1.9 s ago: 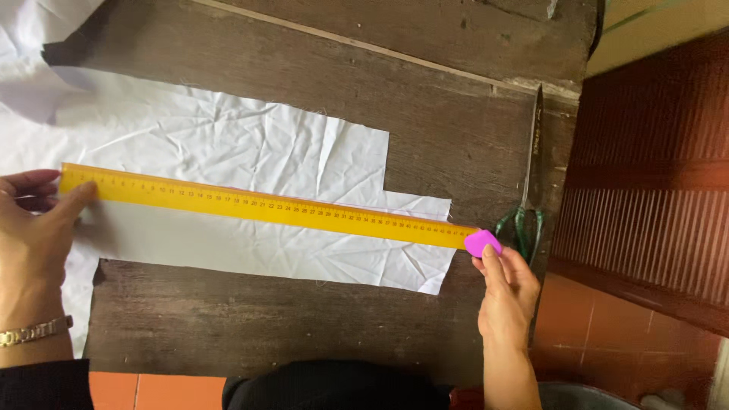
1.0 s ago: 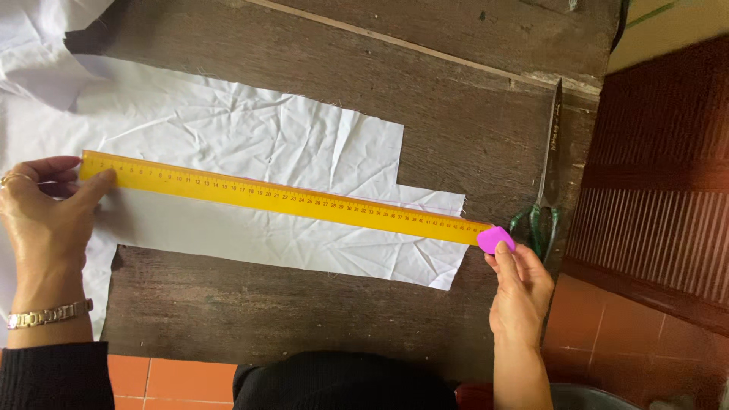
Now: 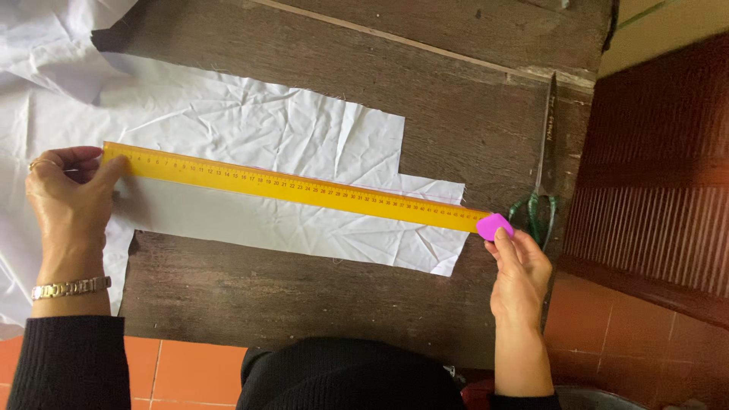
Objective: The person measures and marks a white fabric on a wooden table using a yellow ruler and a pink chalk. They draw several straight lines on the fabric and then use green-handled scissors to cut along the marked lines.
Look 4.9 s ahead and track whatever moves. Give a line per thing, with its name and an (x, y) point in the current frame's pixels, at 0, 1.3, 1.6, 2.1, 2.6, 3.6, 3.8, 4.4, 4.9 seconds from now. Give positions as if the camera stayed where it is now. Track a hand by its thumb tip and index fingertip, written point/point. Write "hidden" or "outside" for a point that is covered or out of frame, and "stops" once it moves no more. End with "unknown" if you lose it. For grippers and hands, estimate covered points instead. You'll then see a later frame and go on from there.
yellow ruler: (308, 192) (318, 239) (324, 244) (323, 246) (324, 246) (319, 245) (318, 245) (327, 246) (325, 244)
pink tailor's chalk: (494, 227) (503, 265) (505, 268) stops
left hand: (119, 159)/(99, 156) (109, 201)/(105, 205) (116, 202)/(109, 207) (116, 207)/(111, 213) (119, 208)/(115, 209) (125, 208)/(115, 214) (123, 208)/(114, 210) (115, 210)/(112, 215) (121, 205)/(114, 210)
right hand: (500, 231)/(500, 228) (510, 269)/(509, 264) (511, 273)/(516, 275) (514, 276)/(517, 278) (514, 276)/(514, 275) stops

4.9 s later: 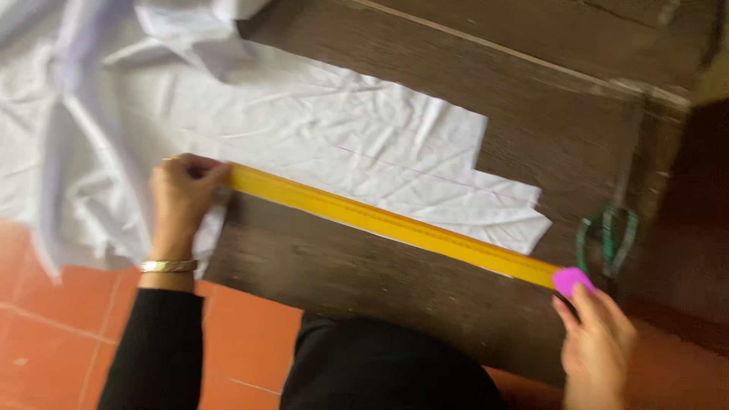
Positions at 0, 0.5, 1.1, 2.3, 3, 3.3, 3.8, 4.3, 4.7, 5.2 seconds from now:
yellow ruler: (395, 227) (391, 226) (378, 217) (367, 214) (347, 273) (416, 316) (467, 351) stops
pink tailor's chalk: (572, 282) (576, 283) (508, 288) (558, 273) (487, 298) (598, 217) (562, 201) (555, 203) stops
left hand: (228, 167)/(221, 171) (237, 167)/(224, 160) (454, 246)/(457, 253) (419, 220)/(445, 214) (317, 238)/(303, 250) (415, 333)/(414, 328) (472, 354)/(458, 325) (472, 353)/(461, 325) (476, 348)/(464, 321) (477, 347)/(464, 318)
right hand: (581, 287)/(578, 284) (584, 288)/(583, 288) (513, 291)/(520, 289) (556, 280)/(565, 277) (501, 300)/(495, 290) (599, 225)/(600, 217) (568, 204)/(569, 197) (561, 206)/(562, 199) stops

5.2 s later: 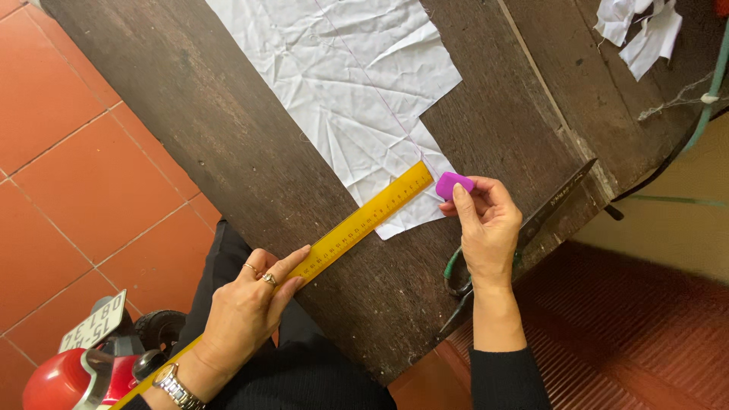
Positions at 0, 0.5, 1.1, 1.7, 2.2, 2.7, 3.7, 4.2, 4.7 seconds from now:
yellow ruler: (287, 279) (289, 274) (286, 281) outside outside (307, 31) (323, 46) (325, 41) (317, 43)
pink tailor's chalk: (453, 186) (450, 179) (441, 169) (367, 256) (369, 186) (446, 219) (443, 226) (444, 224) (445, 221)
left hand: (297, 283)/(305, 248) (297, 282)/(304, 248) (297, 280)/(301, 246) outside outside outside outside outside outside
right hand: (457, 187)/(462, 186) (450, 181)/(452, 175) (442, 172)/(441, 165) (373, 258)/(374, 251) (376, 192)/(376, 183) (449, 222)/(452, 224) (448, 231)/(453, 239) (448, 228)/(452, 235) (449, 225)/(452, 231)

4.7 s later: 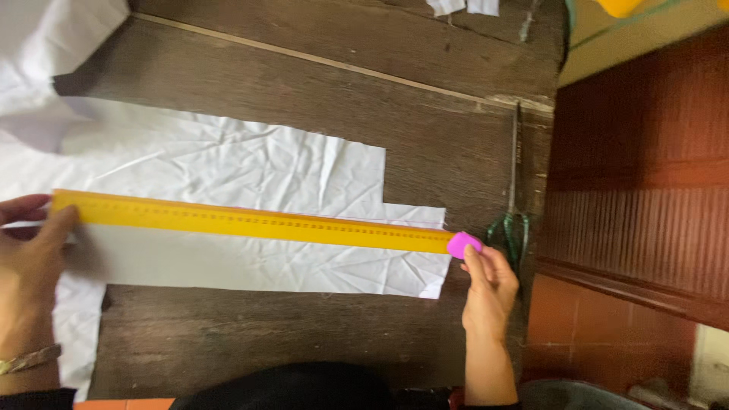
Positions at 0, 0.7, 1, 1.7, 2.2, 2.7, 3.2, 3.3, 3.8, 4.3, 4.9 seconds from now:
yellow ruler: (271, 225) (270, 223) (267, 224) (269, 223) (254, 223) (242, 226) (288, 125) (306, 145) (405, 250) (392, 246) (390, 246)
pink tailor's chalk: (464, 245) (329, 200) (207, 200) (339, 212) (462, 220) (346, 246) (394, 135) (407, 153) (470, 251) (463, 244) (460, 243)
left hand: (69, 209)/(48, 199) (257, 267)/(256, 249) (323, 270)/(318, 239) (337, 256)/(358, 238) (313, 245)/(327, 238) (280, 229)/(265, 219) (201, 171)/(189, 169) (167, 210)/(159, 205) (197, 279)/(193, 253) (234, 269)/(241, 242) (236, 267)/(245, 243)
right hand: (470, 249)/(474, 246) (330, 204)/(339, 193) (203, 199)/(215, 197) (339, 215)/(341, 210) (465, 225)/(462, 220) (346, 248)/(344, 243) (395, 137)/(398, 132) (410, 154)/(412, 149) (476, 251)/(473, 246) (464, 245)/(464, 237) (462, 244)/(463, 237)

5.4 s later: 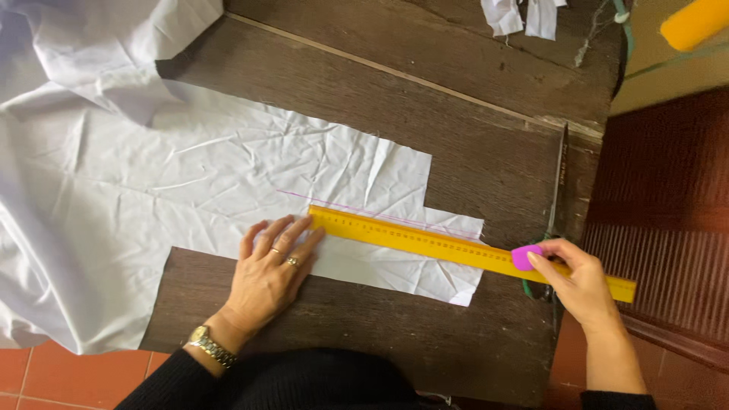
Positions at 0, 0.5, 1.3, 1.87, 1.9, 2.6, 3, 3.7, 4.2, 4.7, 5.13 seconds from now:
yellow ruler: (467, 253) (466, 250) (461, 248) (468, 247) (469, 248) (476, 253) (473, 248) (429, 125) (120, 203) (256, 330) (263, 335)
pink tailor's chalk: (526, 257) (525, 256) (526, 255) (530, 253) (530, 254) (533, 257) (539, 253) (481, 154) (366, 215) (332, 209) (315, 214)
left hand: (314, 254)/(322, 230) (322, 252)/(329, 224) (324, 248)/(333, 225) (324, 247)/(338, 224) (325, 248)/(338, 224) (322, 253)/(332, 226) (281, 240)/(288, 220) (259, 225)/(266, 206) (10, 176)/(50, 168) (274, 313)/(251, 278) (277, 316)/(257, 282)
right hand: (533, 258)/(530, 254) (530, 256)/(530, 252) (531, 254)/(528, 252) (535, 252)/(533, 251) (535, 252)/(533, 251) (538, 257)/(537, 252) (544, 254)/(544, 245) (482, 150)/(487, 151) (370, 220)/(374, 213) (335, 211)/(339, 207) (314, 210)/(318, 205)

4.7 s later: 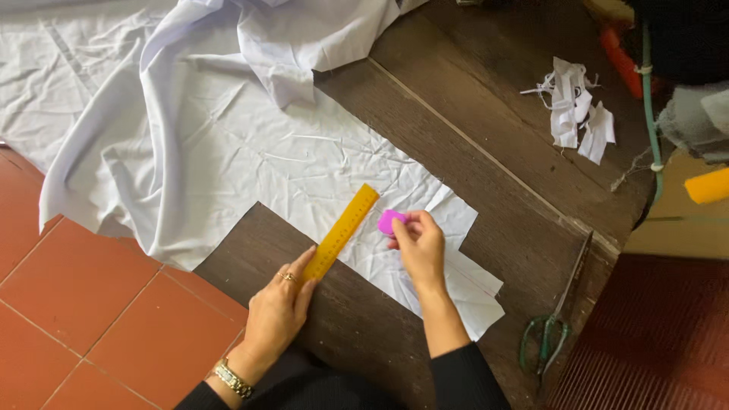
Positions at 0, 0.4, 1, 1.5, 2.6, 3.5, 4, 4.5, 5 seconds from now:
yellow ruler: (294, 294) (295, 301) (282, 287) (289, 287) (287, 272) (462, 157) (477, 143) stops
pink tailor's chalk: (392, 222) (378, 221) (307, 339) (384, 229) (311, 319) (503, 193) (501, 171) stops
green-handled scissors: (557, 310) (557, 310) (557, 310) (557, 310) (557, 310) (557, 310) (557, 310) (557, 310) (607, 343)
left hand: (315, 284)/(310, 249) (314, 289)/(309, 256) (301, 274)/(293, 241) (308, 278)/(308, 242) (300, 268)/(296, 240) (335, 262)/(339, 253) (294, 287)/(298, 280) (396, 342)/(396, 338) (455, 359)/(462, 342)
right hand: (395, 224)/(398, 222) (380, 216)/(383, 214) (311, 324)/(314, 317) (384, 228)/(390, 218) (315, 315)/(316, 299) (504, 199)/(506, 198) (526, 242)/(556, 225) (524, 315)/(557, 292) (585, 351)/(596, 338)

